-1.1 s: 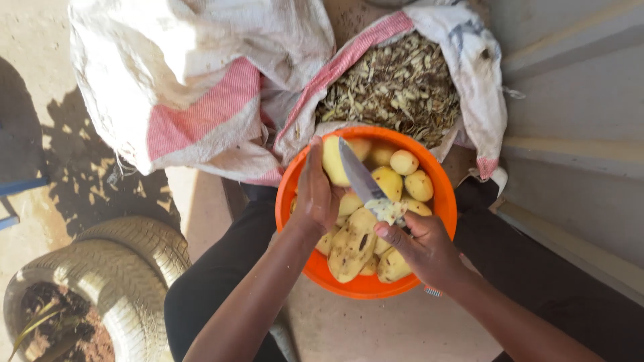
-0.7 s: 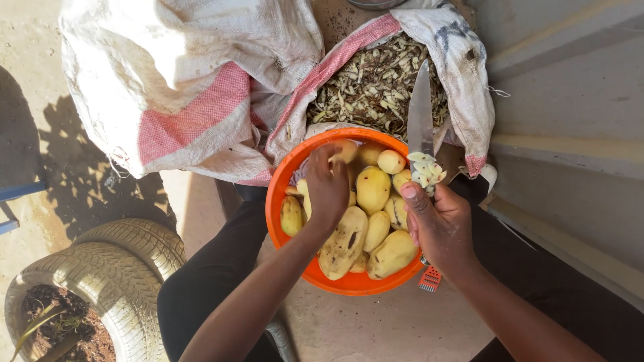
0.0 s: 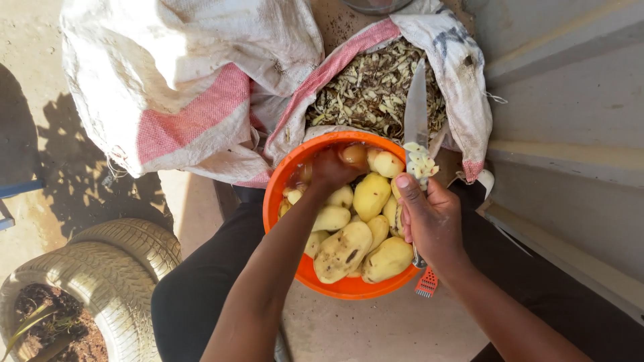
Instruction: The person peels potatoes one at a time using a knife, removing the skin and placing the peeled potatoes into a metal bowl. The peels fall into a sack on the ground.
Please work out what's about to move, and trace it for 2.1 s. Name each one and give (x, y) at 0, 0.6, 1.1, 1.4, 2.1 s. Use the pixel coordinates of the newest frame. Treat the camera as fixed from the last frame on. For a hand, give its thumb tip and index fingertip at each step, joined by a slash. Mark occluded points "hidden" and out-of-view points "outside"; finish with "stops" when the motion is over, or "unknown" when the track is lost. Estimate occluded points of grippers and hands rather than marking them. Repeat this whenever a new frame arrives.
kitchen knife: (417, 149) (350, 190) (355, 194) (353, 208) (353, 214)
left hand: (362, 164)/(354, 154) (344, 197)/(357, 201) (336, 194)/(350, 212) (327, 201)/(339, 226) (323, 206)/(335, 229)
right hand: (401, 178)/(403, 207) (360, 227)/(378, 244) (366, 233)/(381, 250) (357, 242)/(376, 255) (358, 240)/(381, 257)

